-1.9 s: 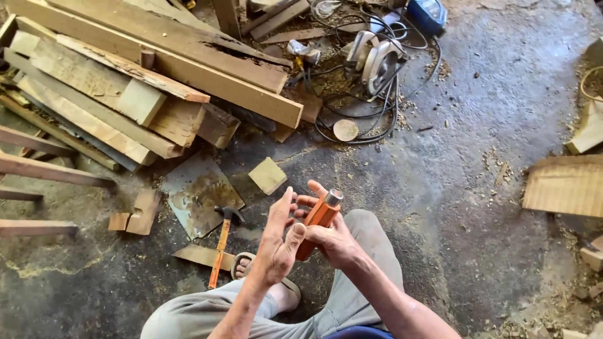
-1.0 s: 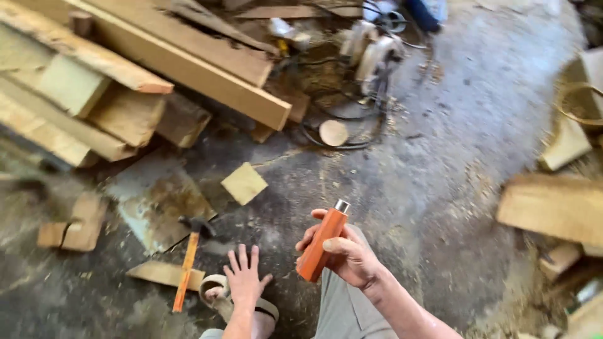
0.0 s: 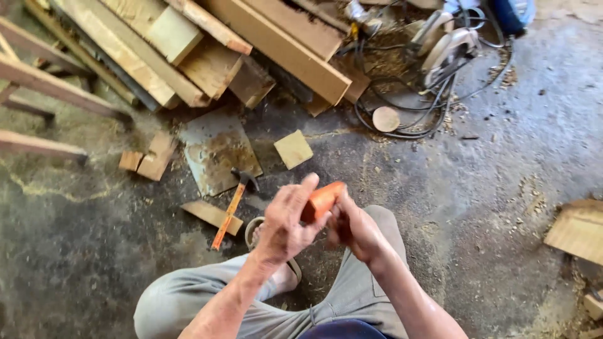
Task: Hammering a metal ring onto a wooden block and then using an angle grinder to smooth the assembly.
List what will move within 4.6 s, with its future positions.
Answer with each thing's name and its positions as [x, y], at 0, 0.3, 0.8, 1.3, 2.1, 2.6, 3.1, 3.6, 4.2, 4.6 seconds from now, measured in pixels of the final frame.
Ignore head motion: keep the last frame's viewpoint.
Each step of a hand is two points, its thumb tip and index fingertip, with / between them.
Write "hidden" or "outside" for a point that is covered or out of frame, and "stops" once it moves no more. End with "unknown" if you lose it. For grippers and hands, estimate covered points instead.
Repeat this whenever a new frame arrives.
orange wooden handle with metal ring: [320, 202] [336, 207] [363, 180] [288, 81] hidden hidden hidden hidden hidden hidden
claw hammer with orange handle: [232, 207] [232, 207] [234, 204] [219, 205] hidden hidden hidden hidden hidden hidden
left hand: [332, 215]/[314, 175] [315, 208]/[297, 156] [228, 220]/[214, 203] [209, 241]/[205, 247] unknown
right hand: [338, 196]/[321, 206] [318, 200]/[327, 193] [363, 154]/[362, 152] [294, 38]/[288, 51] unknown

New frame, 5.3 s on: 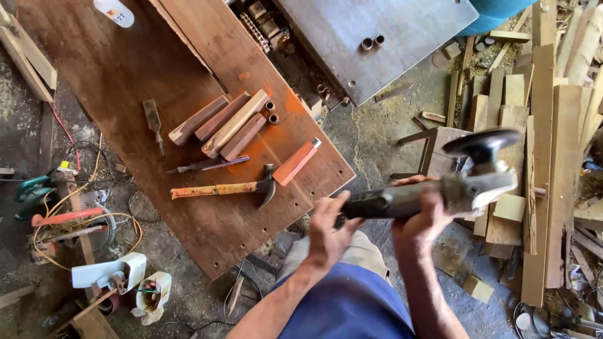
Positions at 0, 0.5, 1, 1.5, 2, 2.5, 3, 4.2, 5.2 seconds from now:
orange wooden handle with metal ring: [296, 163] [296, 163] [311, 178] [310, 180] [311, 179] [310, 178] [311, 173] stops
claw hammer with orange handle: [229, 188] [219, 187] [209, 191] stops
grey angle grinder: [433, 196] [460, 201] [410, 204] [375, 198] [379, 193] [374, 197] [387, 200] [370, 190] [376, 190]
left hand: [365, 220]/[347, 192] [237, 197]/[237, 182] [309, 185]/[302, 163] [306, 186]/[305, 167] [305, 187]/[305, 167] [305, 187]/[305, 167] [305, 182]/[301, 162] stops
right hand: [422, 187]/[424, 180] [431, 212]/[448, 198] [387, 224]/[400, 216] [353, 215]/[372, 205] [354, 211]/[373, 203] [353, 214]/[373, 205] [362, 217]/[379, 208] [345, 206]/[365, 198] [348, 206]/[366, 199]

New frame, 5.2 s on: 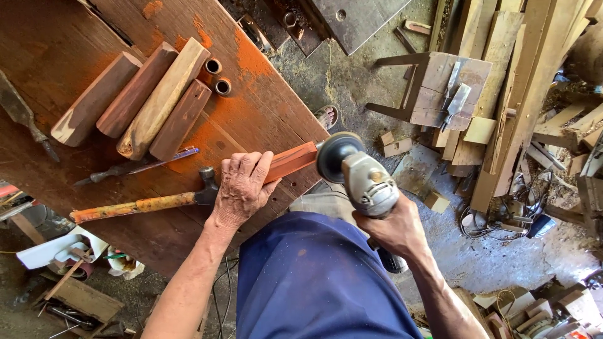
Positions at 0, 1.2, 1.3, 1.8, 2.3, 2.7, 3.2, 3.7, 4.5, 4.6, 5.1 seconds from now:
grey angle grinder: [375, 196] [367, 192] [373, 190] [394, 186] [387, 191] [371, 191] [367, 192] [371, 191] [383, 194] [375, 193] [370, 190]
right hand: [341, 219]/[361, 201] [337, 215]/[360, 196] [340, 213]/[363, 196] [355, 207]/[376, 192] [353, 214]/[374, 198] [339, 215]/[361, 195] [339, 215]/[360, 196] [339, 215]/[362, 196] [351, 217]/[370, 200] [344, 216]/[364, 199] [337, 214]/[361, 194]

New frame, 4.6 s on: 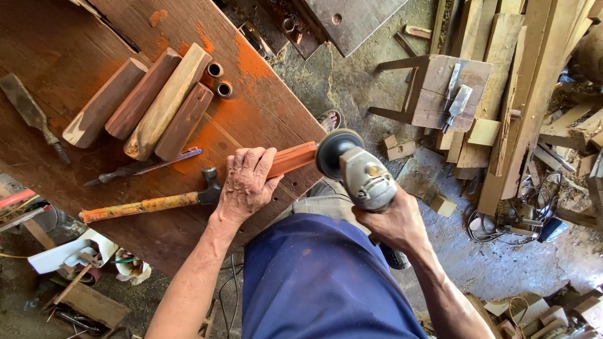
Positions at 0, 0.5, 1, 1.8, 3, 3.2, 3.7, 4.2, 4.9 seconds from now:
grey angle grinder: [373, 190] [368, 187] [381, 187] [397, 187] [376, 180] [364, 183] [382, 175] [374, 182] [360, 178]
right hand: [343, 213]/[363, 196] [335, 211]/[360, 192] [350, 209]/[371, 195] [362, 209]/[379, 194] [339, 204]/[361, 185] [335, 205]/[357, 186] [346, 199]/[364, 183] [342, 207]/[362, 190] [328, 200]/[354, 182]

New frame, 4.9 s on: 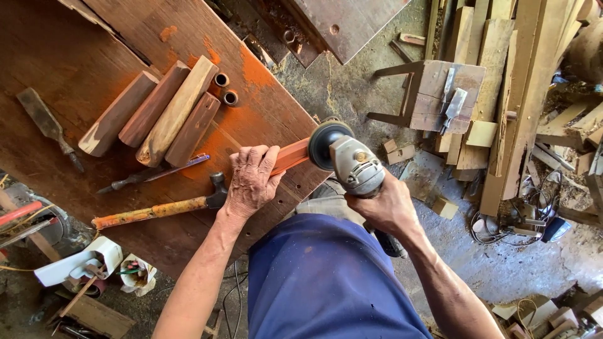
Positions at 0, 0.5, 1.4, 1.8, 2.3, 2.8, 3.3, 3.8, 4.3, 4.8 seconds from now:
grey angle grinder: [363, 178] [361, 178] [397, 166] [372, 175] [365, 171] [379, 166] [362, 170] [369, 167] [363, 170] [383, 170]
right hand: [333, 200]/[357, 182] [333, 202]/[355, 181] [360, 189]/[379, 175] [340, 199]/[360, 182] [338, 194]/[360, 176] [348, 190]/[367, 174] [336, 194]/[357, 175] [341, 194]/[362, 176] [338, 194]/[359, 177] [353, 194]/[374, 177]

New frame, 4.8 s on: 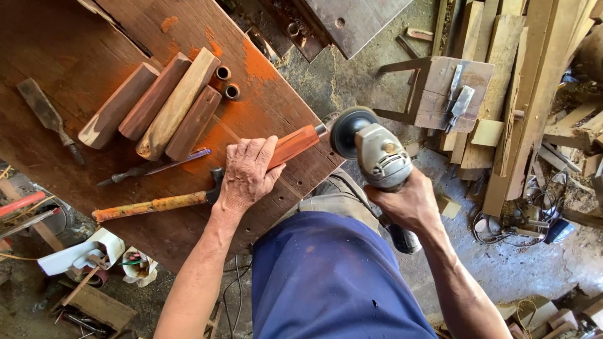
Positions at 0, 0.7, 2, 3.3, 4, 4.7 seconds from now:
grey angle grinder: [386, 169] [365, 169] [377, 160] [368, 165] [366, 177] [366, 171]
right hand: [355, 192]/[377, 176] [335, 194]/[358, 175] [345, 187]/[366, 171] [338, 189]/[361, 171] [337, 202]/[359, 183] [342, 194]/[364, 175]

